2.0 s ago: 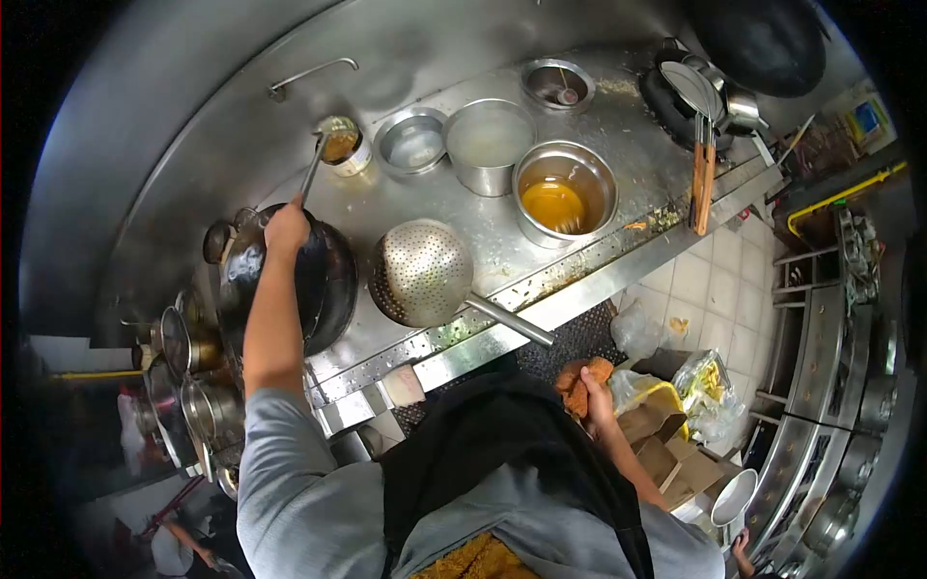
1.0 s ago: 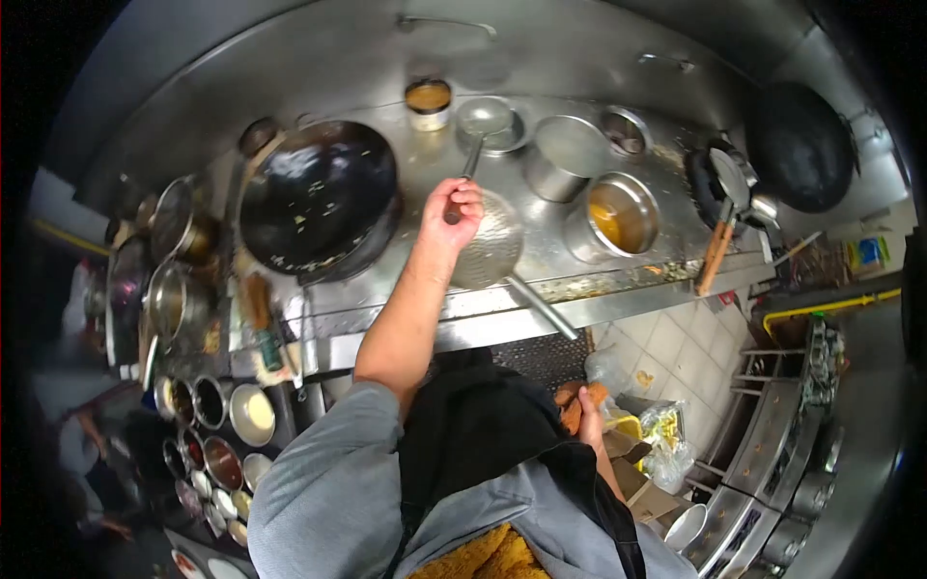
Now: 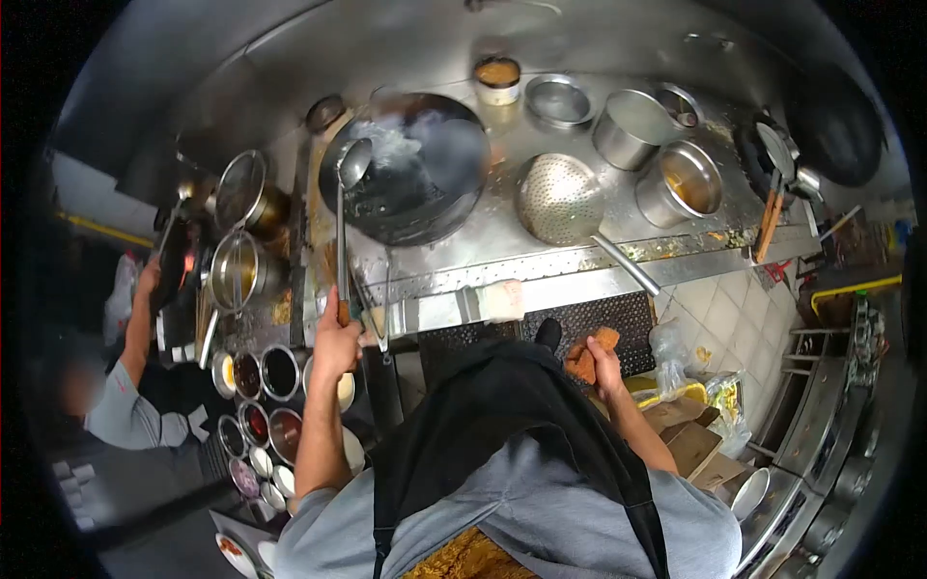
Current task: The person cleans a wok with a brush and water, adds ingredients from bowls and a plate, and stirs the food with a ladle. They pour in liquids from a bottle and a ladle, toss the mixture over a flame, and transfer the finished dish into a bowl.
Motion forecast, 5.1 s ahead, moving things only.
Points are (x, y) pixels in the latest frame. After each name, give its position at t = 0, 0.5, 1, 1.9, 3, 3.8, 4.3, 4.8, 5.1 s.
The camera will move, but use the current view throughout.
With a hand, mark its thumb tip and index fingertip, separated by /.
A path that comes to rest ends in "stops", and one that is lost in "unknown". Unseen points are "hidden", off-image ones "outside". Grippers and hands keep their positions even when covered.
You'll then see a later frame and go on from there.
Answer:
long steel ladle with wooden handle: (342, 232) (560, 10) (520, 1) (530, 29) (577, 116) (358, 277) (383, 189) (578, 119) (601, 111)
folded orange cloth: (589, 355) (657, 347) (664, 338) (665, 320) (672, 350) (495, 299) stops
left hand: (354, 322)/(333, 284) (549, 48)/(532, 17) (472, 67)/(463, 30) (482, 78)/(491, 43) (569, 128)/(567, 131) (348, 340)/(351, 310) (409, 274)/(383, 238) (594, 143)/(591, 135) (607, 118)/(605, 119)
right hand: (592, 335)/(583, 339) (667, 331)/(657, 331) (670, 320)/(660, 323) (670, 303)/(662, 306) (679, 332)/(670, 333) (490, 298)/(498, 277) (552, 317)/(572, 292) (656, 400)/(671, 400) (644, 416)/(658, 417)

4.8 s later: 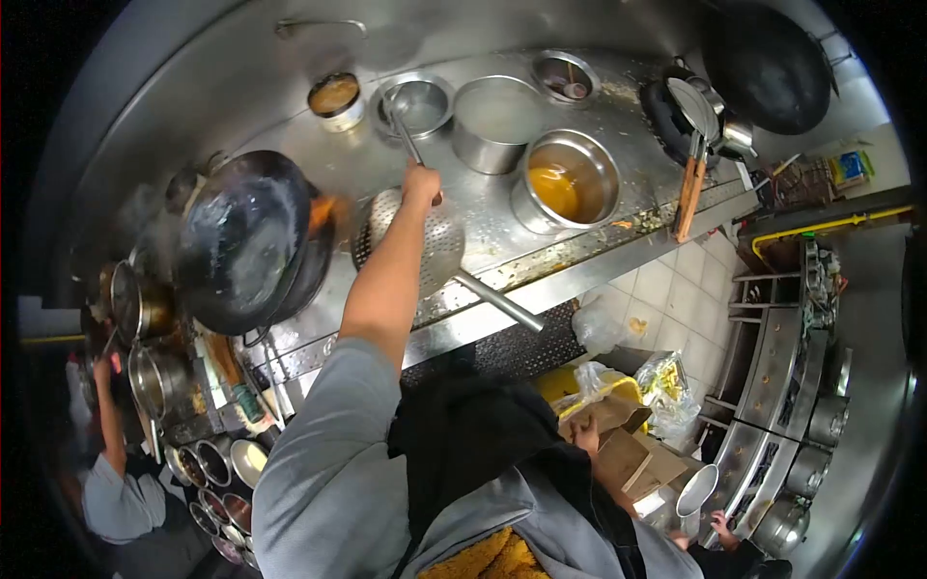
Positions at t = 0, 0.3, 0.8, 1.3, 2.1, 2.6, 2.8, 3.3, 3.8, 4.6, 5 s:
long steel ladle with wooden handle: (410, 142) (435, 125) (287, 231) (210, 408) (160, 378) (212, 397) (216, 404) (216, 396) (196, 357) (211, 382) (214, 376)
bamboo wok brush with green handle: (232, 376) (232, 376) (232, 376) (232, 376) (229, 391) (261, 251) (262, 266) (263, 230) (234, 233) (240, 249) (236, 242)
left hand: (435, 167)/(431, 155) (444, 131)/(441, 135) (310, 258)/(306, 271) (234, 415)/(234, 420) (193, 411)/(191, 395) (237, 410)/(240, 415) (228, 407)/(234, 416) (228, 401)/(232, 409) (228, 399)/(217, 371) (223, 414)/(227, 416) (227, 409)/(230, 399)
right hand: (571, 419)/(592, 412) (563, 433)/(581, 428) (499, 342)/(499, 330) (253, 396)/(251, 366) (229, 395)/(239, 393) (275, 303)/(278, 264) (266, 275)/(265, 253) (274, 234)/(262, 221) (246, 252)/(235, 223) (255, 261)/(244, 237) (250, 252)/(237, 229)

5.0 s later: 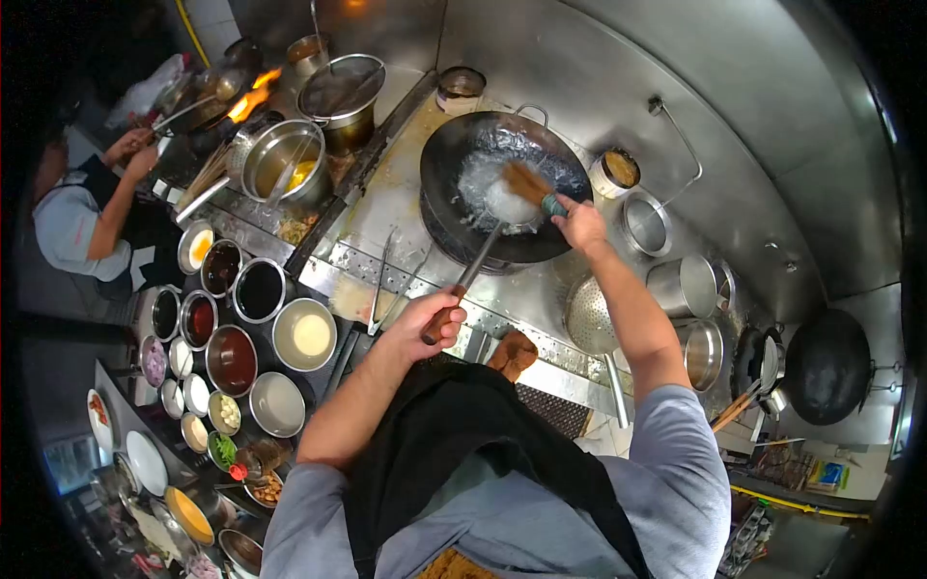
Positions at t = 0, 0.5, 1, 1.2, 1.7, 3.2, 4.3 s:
long steel ladle with wooden handle: (478, 261) (470, 225) (460, 233) (452, 236) (460, 214) (411, 230) (686, 366)
bamboo wok brush with green handle: (535, 191) (536, 198) (572, 207) (512, 211) (575, 191) (539, 214) (724, 414)
left hand: (455, 294)/(463, 290) (420, 278)/(433, 239) (407, 295)/(416, 256) (423, 284)/(425, 249) (437, 290)/(432, 251) (345, 303)/(343, 297) (667, 369)/(670, 369)
right hand: (556, 216)/(560, 191) (566, 231)/(566, 204) (587, 239)/(596, 220) (544, 252)/(550, 225) (589, 234)/(601, 213) (558, 255)/(570, 233) (701, 456)/(708, 443)

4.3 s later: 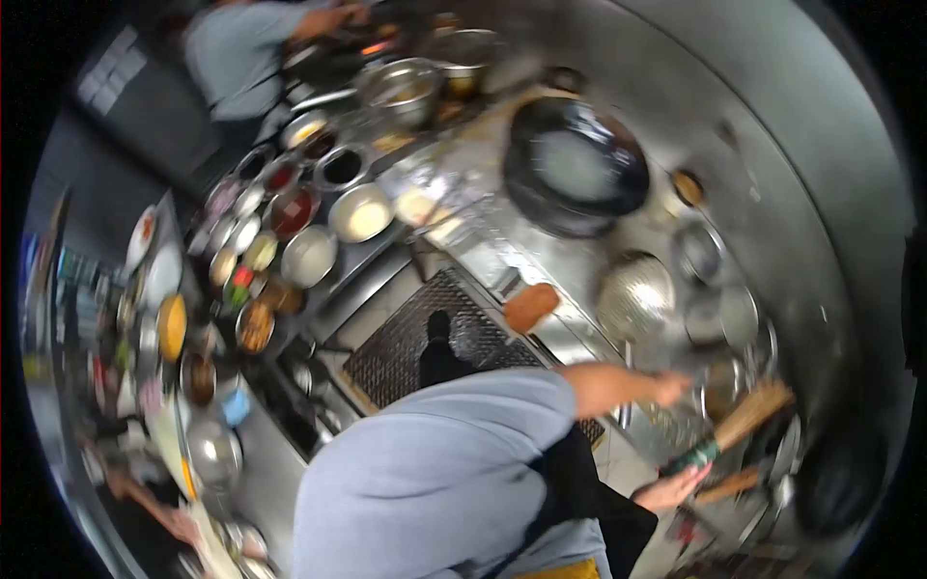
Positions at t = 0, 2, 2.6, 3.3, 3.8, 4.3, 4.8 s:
bamboo wok brush with green handle: (734, 426) hidden (637, 204) (643, 202) (635, 187) (646, 205) (603, 168)
left hand: (685, 382)/(689, 385) (163, 346)/(157, 339) (210, 464)/(205, 456) (301, 564)/(298, 561) outside (295, 544)/(297, 539) (348, 378)/(348, 367)
right hand: (698, 463)/(708, 457) (639, 226)/(633, 238) (628, 211)/(617, 219) (628, 213)/(620, 225) (622, 197)/(616, 208) (639, 218)/(625, 222) (583, 233)/(603, 218)

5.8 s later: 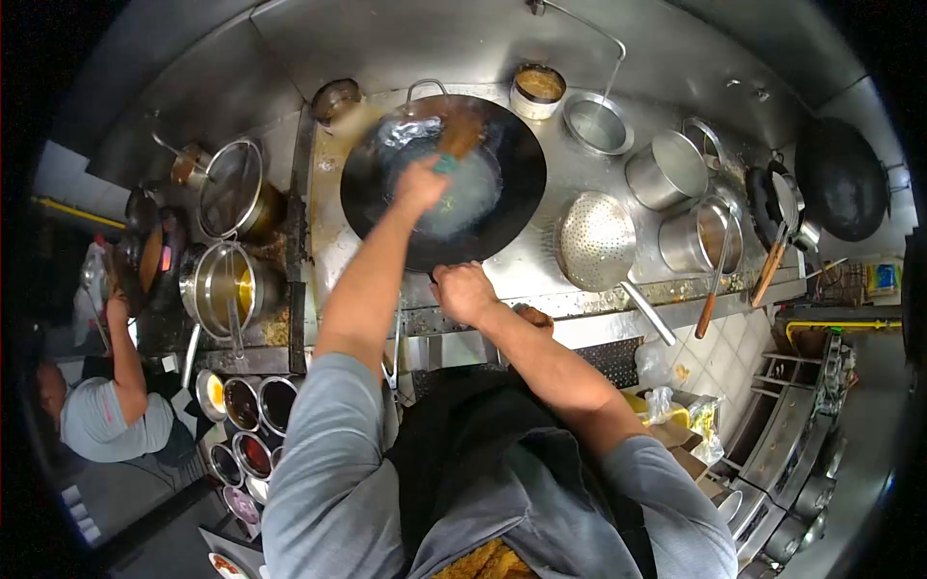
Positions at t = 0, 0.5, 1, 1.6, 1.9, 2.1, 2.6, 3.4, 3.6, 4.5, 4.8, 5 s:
large black wok with loop handles: (443, 182) (439, 186) (454, 226) (474, 223) (485, 197) (454, 199) (438, 184) (437, 184) (435, 184) stops
bamboo wok brush with green handle: (453, 146) (344, 218) (322, 343) (321, 346) (277, 257) (236, 132) (459, 155) (393, 186) (402, 140) (345, 297) stops
left hand: (445, 177)/(434, 156) (323, 260)/(318, 226) (332, 423)/(298, 385) (342, 441)/(302, 399) (286, 360)/(257, 317) (268, 220)/(233, 173) (454, 190)/(440, 168) (387, 213)/(387, 186) (413, 172)/(396, 150) (366, 336)/(342, 317) (518, 336)/(517, 319) (714, 314)/(706, 279)
right hand: (436, 285)/(444, 280) (453, 285)/(456, 285) (472, 346)/(482, 340) (517, 351)/(528, 351) (510, 319)/(517, 325) (466, 311)/(487, 316) (430, 283)/(439, 282) (425, 285)/(435, 285) (425, 285)/(435, 285) (567, 381)/(567, 366) (617, 414)/(620, 401) (645, 413)/(649, 405)

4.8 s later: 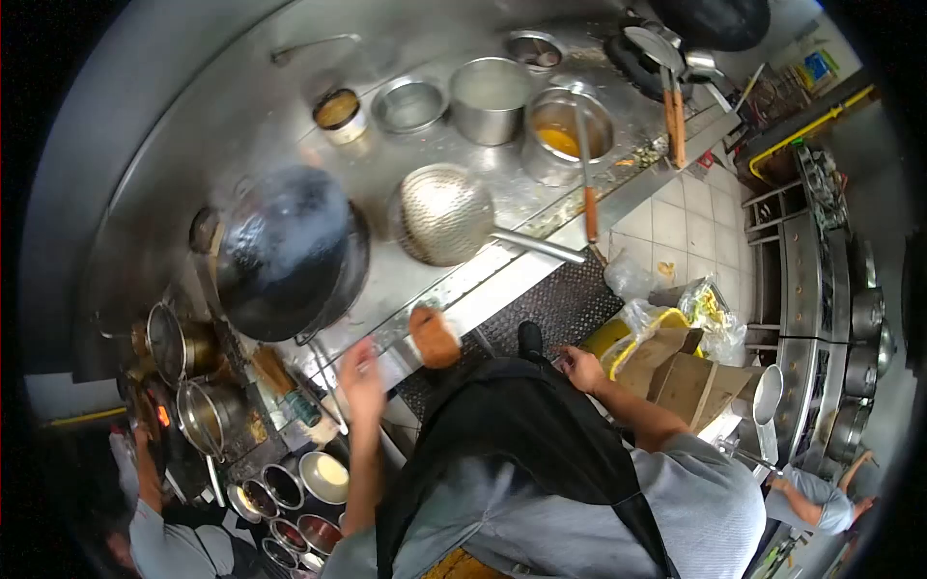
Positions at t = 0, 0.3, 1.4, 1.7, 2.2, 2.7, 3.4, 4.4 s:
long steel ladle with wooden handle: (585, 166) (586, 157) (579, 164) (550, 177) (288, 335) (279, 328) (293, 340) (293, 340)
left hand: (372, 351)/(365, 336) (599, 206)/(571, 177) (584, 181)/(582, 186) (545, 210)/(541, 210) (298, 402)/(293, 376) (302, 387)/(288, 375) outside (306, 567)/(301, 571)
right hand: (562, 363)/(560, 347) (607, 342)/(610, 332) (620, 372)/(622, 366) (605, 370)/(604, 365) (561, 369)/(550, 364) (504, 316)/(499, 311) (470, 382)/(467, 374) (491, 388)/(485, 380)

